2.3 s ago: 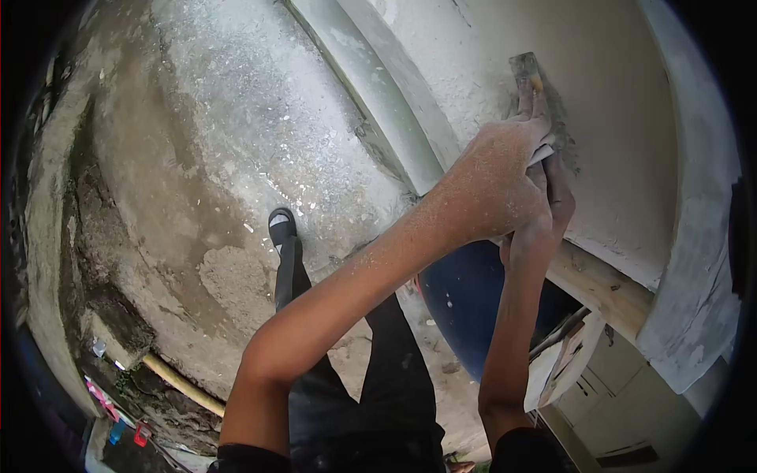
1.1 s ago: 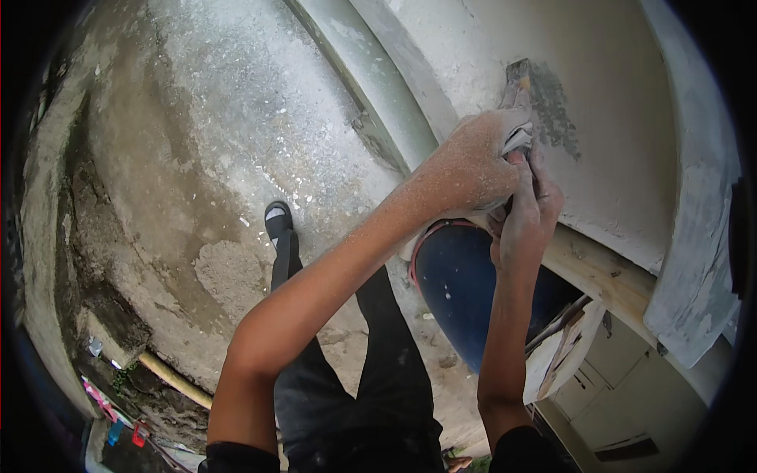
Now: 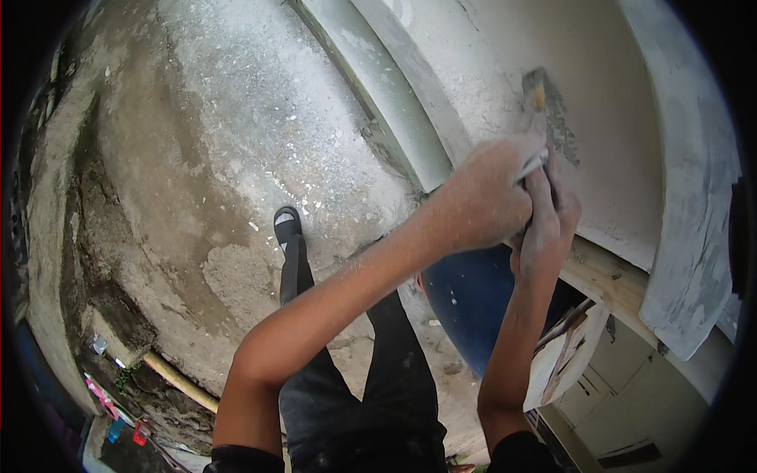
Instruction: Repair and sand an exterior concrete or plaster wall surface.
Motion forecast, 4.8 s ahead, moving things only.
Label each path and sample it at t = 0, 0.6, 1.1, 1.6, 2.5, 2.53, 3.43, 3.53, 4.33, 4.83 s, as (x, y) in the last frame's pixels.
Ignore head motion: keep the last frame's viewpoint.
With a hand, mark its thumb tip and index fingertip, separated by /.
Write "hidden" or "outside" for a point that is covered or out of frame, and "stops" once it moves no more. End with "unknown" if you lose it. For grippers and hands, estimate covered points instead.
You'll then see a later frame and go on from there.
metal putty knife with black handle: (537, 118) (405, 326) (500, 395) (467, 357) (580, 313) (589, 314) (600, 276) (605, 282) (602, 272) (593, 269)
folded piece of sandpaper: (533, 162) (332, 323) (376, 419) (259, 344) (550, 298) (574, 293) (602, 271) (611, 280) (606, 265) (596, 265)
left hand: (516, 180)/(530, 172) (336, 342)/(350, 317) (386, 425)/(397, 412) (261, 353)/(262, 340) (538, 323)/(561, 285) (553, 321)/(575, 281) (598, 304)/(604, 261) (602, 311)/(611, 271) (595, 301)/(593, 277) (585, 302)/(578, 283)
right hand: (533, 164)/(533, 139) (414, 356)/(416, 324) (505, 416)/(528, 376) (465, 373)/(467, 356) (558, 347)/(578, 307) (564, 343)/(587, 304) (585, 310)/(594, 266) (587, 313)/(598, 270) (581, 306)/(597, 259) (572, 301)/(584, 261)

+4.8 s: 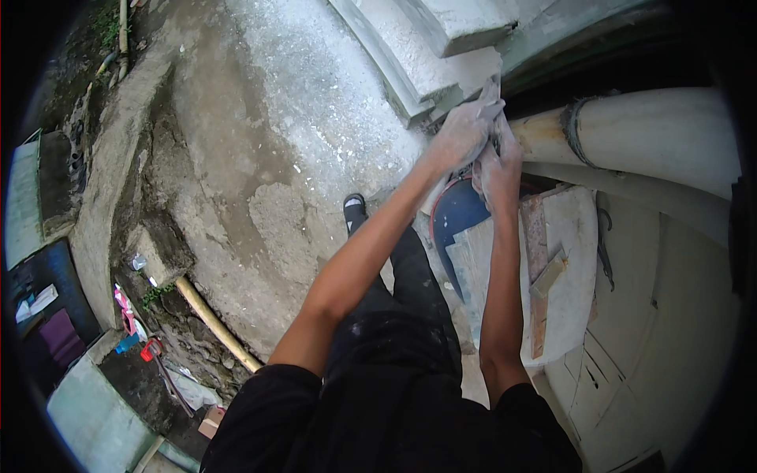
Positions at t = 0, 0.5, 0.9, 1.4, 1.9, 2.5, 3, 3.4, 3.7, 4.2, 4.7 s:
metal putty knife with black handle: (494, 116) (500, 129) (500, 132) (495, 131) (498, 137) (477, 131) (496, 110) (490, 113) (500, 116) (505, 113) (502, 98)
folded piece of sandpaper: (492, 110) (496, 130) (495, 145) (487, 146) (493, 153) (469, 134) (495, 123) (487, 130) (500, 134) (509, 133) (507, 121)
left hand: (494, 141)/(489, 132) (499, 144)/(496, 127) (498, 139)/(497, 123) (494, 140)/(491, 131) (501, 146)/(500, 122) (475, 142)/(471, 106) (496, 132)/(493, 93) (492, 135)/(488, 94) (502, 142)/(502, 100) (497, 136)/(501, 105) (503, 128)/(510, 91)
right hand: (485, 144)/(489, 116) (490, 155)/(497, 129) (488, 149)/(486, 134) (479, 151)/(479, 136) (486, 156)/(486, 145) (462, 168)/(484, 132) (480, 155)/(495, 132) (484, 148)/(494, 127) (494, 158)/(504, 133) (508, 142)/(504, 125) (505, 133)/(505, 115)

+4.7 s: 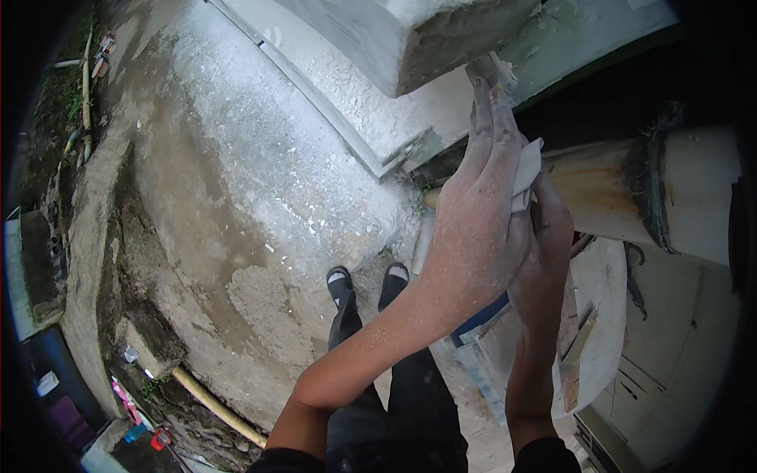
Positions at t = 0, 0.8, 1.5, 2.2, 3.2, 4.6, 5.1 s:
metal putty knife with black handle: (509, 132) (525, 208) (493, 172) (493, 169) (467, 129) (577, 173) (563, 150)
folded piece of sandpaper: (525, 173) (535, 254) (501, 217) (497, 202) (480, 154) hidden hidden
left hand: (519, 186)/(521, 117) (529, 247)/(526, 156) (488, 202)/(490, 162) (480, 227)/(485, 161) (478, 174)/(475, 128) (562, 242)/(540, 144) (537, 237)/(533, 145)
right hand: (523, 195)/(515, 159) (522, 267)/(521, 224) (484, 224)/(492, 185) (470, 236)/(487, 195) (474, 187)/(482, 155) (638, 287)/(635, 279) (628, 240)/(601, 284)

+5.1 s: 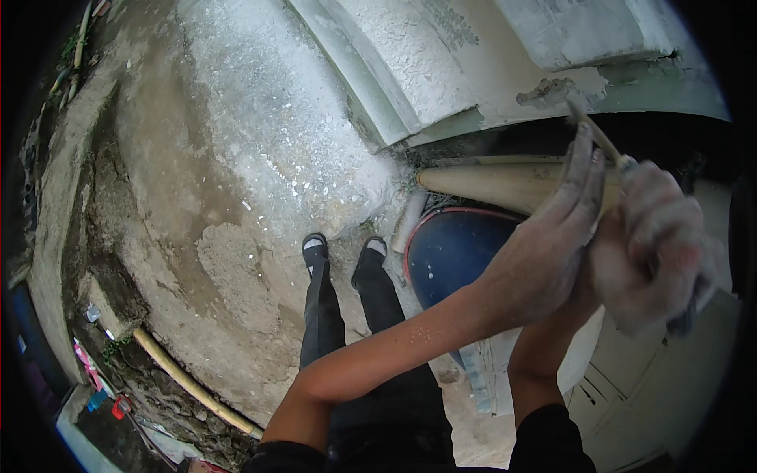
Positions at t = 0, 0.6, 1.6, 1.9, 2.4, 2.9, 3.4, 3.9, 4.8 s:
metal putty knife with black handle: (622, 162) (568, 134) (539, 138) (535, 146) (550, 159) (604, 171) (574, 171) (543, 148) (541, 160)
folded piece of sandpaper: hidden hidden (480, 222) (465, 236) (456, 239) (441, 242) (436, 239) (434, 240) (427, 252)
left hand: (570, 230)/(586, 149) (524, 231)/(536, 156) (479, 235)/(487, 196) (470, 243)/(480, 210) (473, 258)/(479, 237) (442, 248)/(459, 220) (444, 247)/(456, 220) (439, 251)/(453, 224) (429, 258)/(443, 231)
right hand: (676, 241)/(646, 273) (675, 279)/(636, 299) (523, 148)/(510, 187) (483, 194)/(502, 216) (477, 111)/(499, 134) (594, 181)/(582, 210) (566, 247)/(551, 249) (500, 204)/(522, 212) (493, 157)/(513, 161)

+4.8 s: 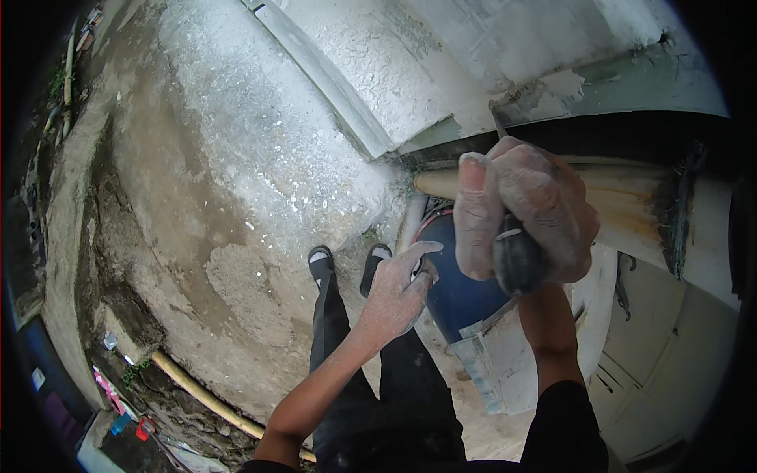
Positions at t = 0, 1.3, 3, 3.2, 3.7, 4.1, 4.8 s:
metal putty knife with black handle: (510, 189) (502, 256) (502, 202) (499, 181) (502, 195) (484, 149) (474, 189)
folded piece of sandpaper: (418, 270) (457, 291) (491, 229) (487, 196) (490, 228) (477, 182) (459, 216)
left hand: (420, 276)/(433, 246) (461, 218)/(469, 217) (507, 216)/(496, 147) (500, 215)/(490, 167) (514, 219)/(496, 160) (493, 197)/(482, 142) (483, 216)/(473, 197)
right hand: (454, 191)/(477, 194) (539, 329)/(532, 295) (502, 236)/(499, 203) (498, 215)/(494, 187) (491, 221)/(491, 195) (484, 189)/(480, 162) (464, 218)/(467, 190)

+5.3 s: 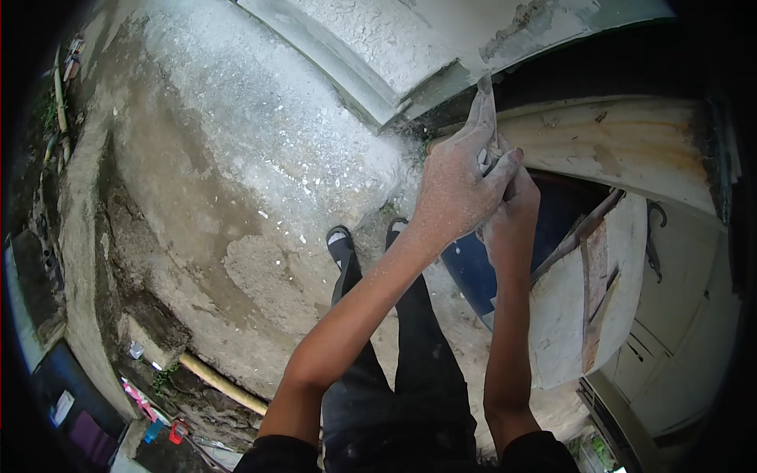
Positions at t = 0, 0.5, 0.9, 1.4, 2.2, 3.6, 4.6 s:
metal putty knife with black handle: (493, 140) (493, 138) (483, 138) (489, 139) (481, 121) (497, 113) (475, 108)
folded piece of sandpaper: (484, 158) (480, 173) (471, 171) (482, 175) (466, 147) (490, 158) (463, 133)
left hand: (511, 163)/(491, 151) (503, 164)/(488, 121) (499, 170)/(483, 133) (504, 177)/(491, 152) (494, 150)/(476, 108) (515, 159)/(495, 117) (482, 127)/(468, 97)
right hand: (487, 174)/(485, 146) (494, 162)/(490, 135) (482, 162)/(484, 132) (483, 170)/(490, 137) (476, 156)/(479, 122) (488, 150)/(495, 117) (481, 133)/(470, 112)

